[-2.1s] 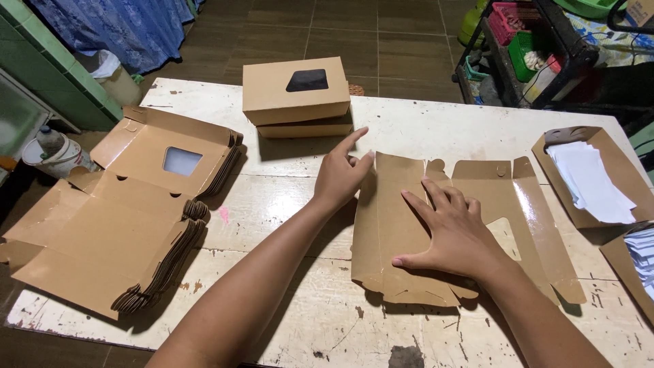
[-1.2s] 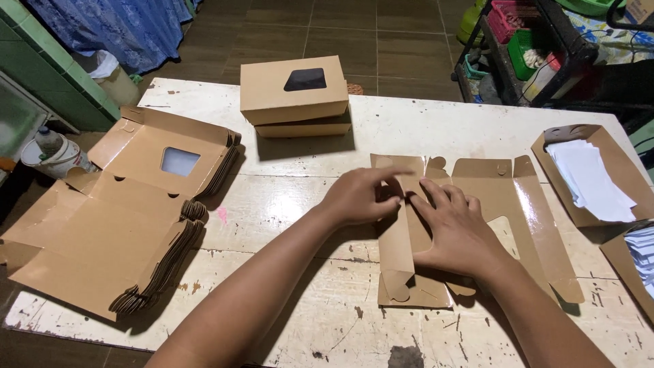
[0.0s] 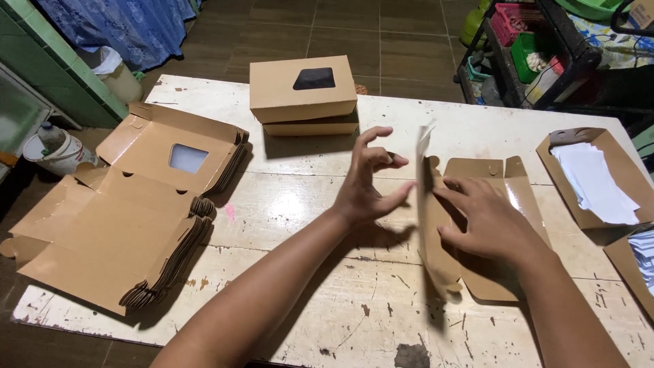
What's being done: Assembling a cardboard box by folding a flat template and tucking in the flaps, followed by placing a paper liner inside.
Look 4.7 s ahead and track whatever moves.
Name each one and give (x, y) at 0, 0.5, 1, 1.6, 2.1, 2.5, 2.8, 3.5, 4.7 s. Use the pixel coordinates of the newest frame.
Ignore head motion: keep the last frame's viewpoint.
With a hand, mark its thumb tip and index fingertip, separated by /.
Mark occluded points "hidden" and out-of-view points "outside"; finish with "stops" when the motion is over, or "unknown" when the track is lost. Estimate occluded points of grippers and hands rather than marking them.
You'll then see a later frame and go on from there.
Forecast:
brown cardboard box template with window: (465, 227) (472, 223) (469, 219) (479, 211) (478, 215) (460, 219) (427, 250) (421, 272) (400, 244)
left hand: (412, 187)/(392, 158) (426, 229)/(442, 213) (417, 230)/(426, 209) (421, 221)/(426, 208) (415, 230)/(427, 214) (416, 197)/(412, 159) (337, 138)/(364, 129) (389, 176)/(405, 171) (429, 296)/(426, 189)
right hand: (440, 230)/(433, 190) (427, 229)/(437, 199) (431, 224)/(439, 199) (431, 235)/(439, 209) (410, 242)/(423, 205) (405, 250)/(420, 209) (403, 254)/(422, 220) (422, 276)/(411, 253) (423, 237)/(425, 207)

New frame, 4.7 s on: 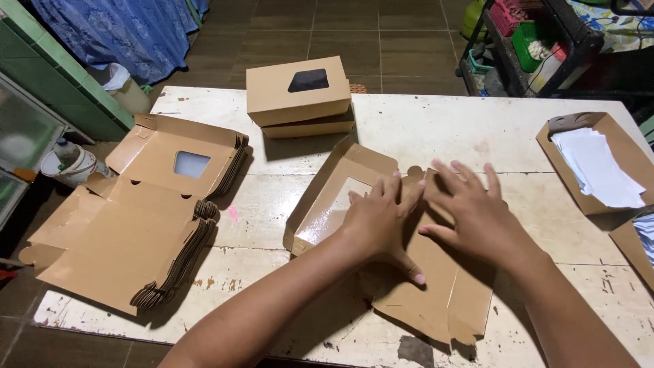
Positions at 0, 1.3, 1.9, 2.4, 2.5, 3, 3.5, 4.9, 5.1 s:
brown cardboard box template with window: (399, 237) (373, 248) (368, 247) (366, 246) (366, 246) (370, 246) (369, 242) (371, 230) (370, 230)
left hand: (426, 286)/(421, 181) (417, 182)/(412, 173) (424, 189)/(423, 180) (430, 197)/(427, 188) (429, 197)/(428, 188) (442, 197)/(439, 188) (426, 196)/(436, 184) (434, 197)/(437, 190) (431, 198)/(437, 191)
right hand: (422, 230)/(422, 200) (442, 186)/(436, 172) (464, 186)/(443, 183) (449, 186)/(432, 193) (439, 184)/(423, 194) (450, 186)/(430, 197) (450, 193)/(419, 193) (466, 187)/(427, 161) (461, 192)/(424, 159)

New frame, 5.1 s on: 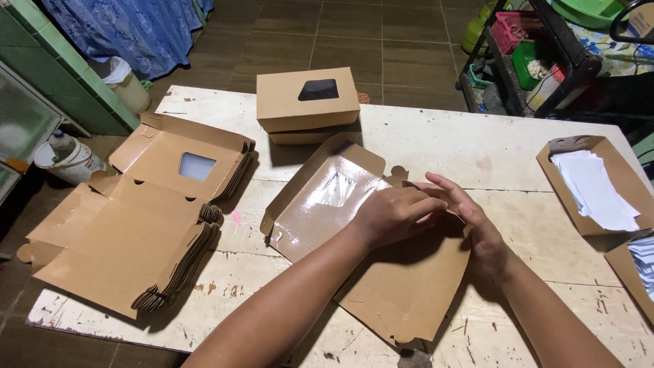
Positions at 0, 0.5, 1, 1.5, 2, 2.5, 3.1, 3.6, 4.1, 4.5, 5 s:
brown cardboard box template with window: (374, 241) (360, 233) (360, 232) (377, 234) (377, 211) (374, 209) stops
left hand: (436, 214)/(442, 206) (427, 204)/(426, 192) (424, 197)/(431, 187) (434, 353)/(453, 264) (421, 244)/(424, 239) (413, 231)/(418, 230) (412, 228)/(418, 227) (416, 230)/(420, 230) (415, 224)/(421, 226) (414, 224)/(419, 225) (418, 234)/(423, 223)
right hand: (466, 209)/(430, 175) (443, 197)/(445, 193) (441, 192)/(439, 188) (451, 185)/(447, 190) (479, 201)/(451, 192) (459, 238)/(460, 235) (439, 227)/(453, 233) (419, 230)/(435, 218) (420, 228)/(422, 210) (424, 229)/(418, 214) (426, 225)/(417, 208)

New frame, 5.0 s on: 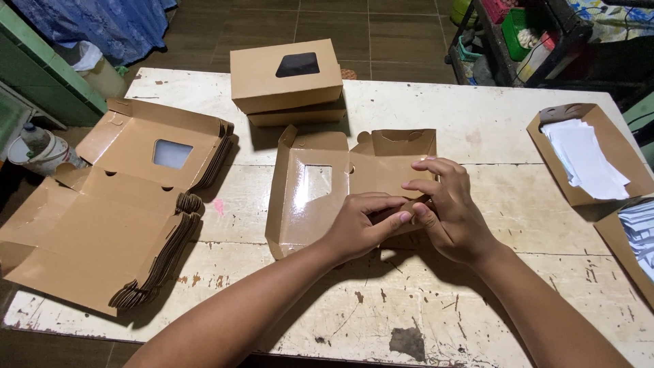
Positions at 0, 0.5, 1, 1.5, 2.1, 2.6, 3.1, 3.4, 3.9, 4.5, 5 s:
brown cardboard box template with window: (357, 188) (360, 190) (375, 174) (373, 123) (384, 137) (396, 136) (462, 171) (467, 171) stops
left hand: (408, 213)/(413, 202) (412, 224)/(411, 200) (392, 265)/(402, 255) (378, 186)/(367, 171) (367, 181)/(346, 144) (391, 181)/(379, 148) (411, 193)/(422, 160) (413, 189)/(418, 153) (409, 187)/(418, 150) (409, 187)/(418, 149) (405, 184)/(418, 141)
right hand: (416, 204)/(406, 187) (423, 220)/(432, 220) (479, 221)/(484, 214) (447, 193)/(478, 189) (415, 225)/(411, 211) (412, 219)/(404, 213) (416, 203)/(409, 201) (419, 199)/(412, 195) (433, 205)/(429, 200) (432, 212)/(429, 203) (422, 194)/(420, 180)

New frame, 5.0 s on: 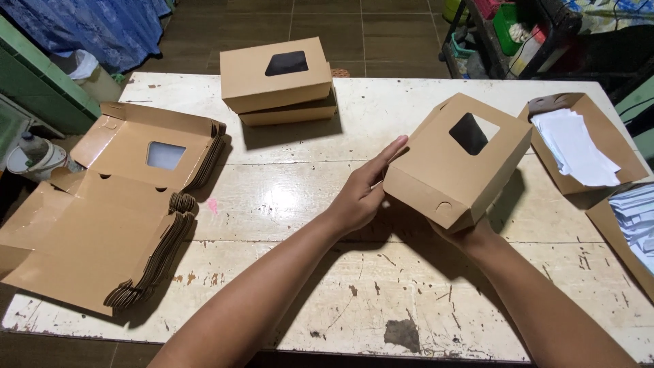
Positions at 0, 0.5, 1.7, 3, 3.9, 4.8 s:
brown cardboard box template with window: (458, 162) (446, 153) (430, 131) (388, 131) (402, 141) (395, 132)
left hand: (395, 177)/(405, 135) (386, 181)/(391, 146) (379, 166)/(395, 170) (335, 142)/(354, 133) (358, 171)/(352, 148) (367, 148)/(347, 112)
right hand: (413, 188)/(411, 174) (414, 191)/(412, 172) (403, 190)/(404, 187) (497, 135)/(479, 129) (463, 138)/(455, 147) (462, 149)/(454, 148)

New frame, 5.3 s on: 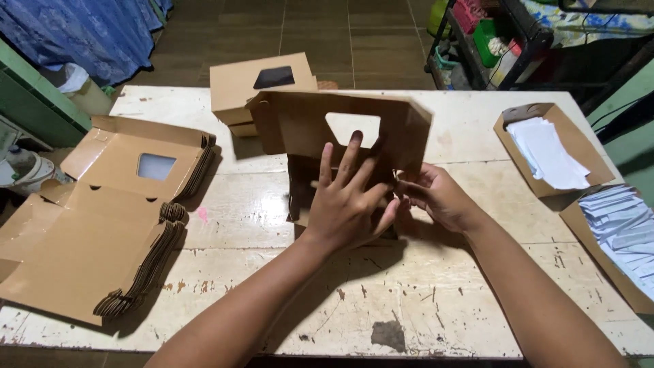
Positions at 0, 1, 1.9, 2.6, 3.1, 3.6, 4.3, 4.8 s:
brown cardboard box template with window: (342, 164) (348, 151) (350, 150) (356, 147) (360, 147) (360, 145) (368, 155) (364, 164)
left hand: (393, 200)/(381, 191) (389, 204)/(388, 196) (390, 203)/(386, 193) (383, 197)/(375, 188) (382, 198)/(375, 194) (385, 200)/(381, 193) (400, 218)/(383, 222) (416, 227)/(390, 212)
right hand: (394, 185)/(395, 177) (396, 184)/(391, 171) (397, 185)/(393, 166) (396, 181)/(396, 169) (393, 188)/(393, 174) (398, 181)/(397, 168) (430, 155)/(428, 156) (435, 162)/(443, 150)

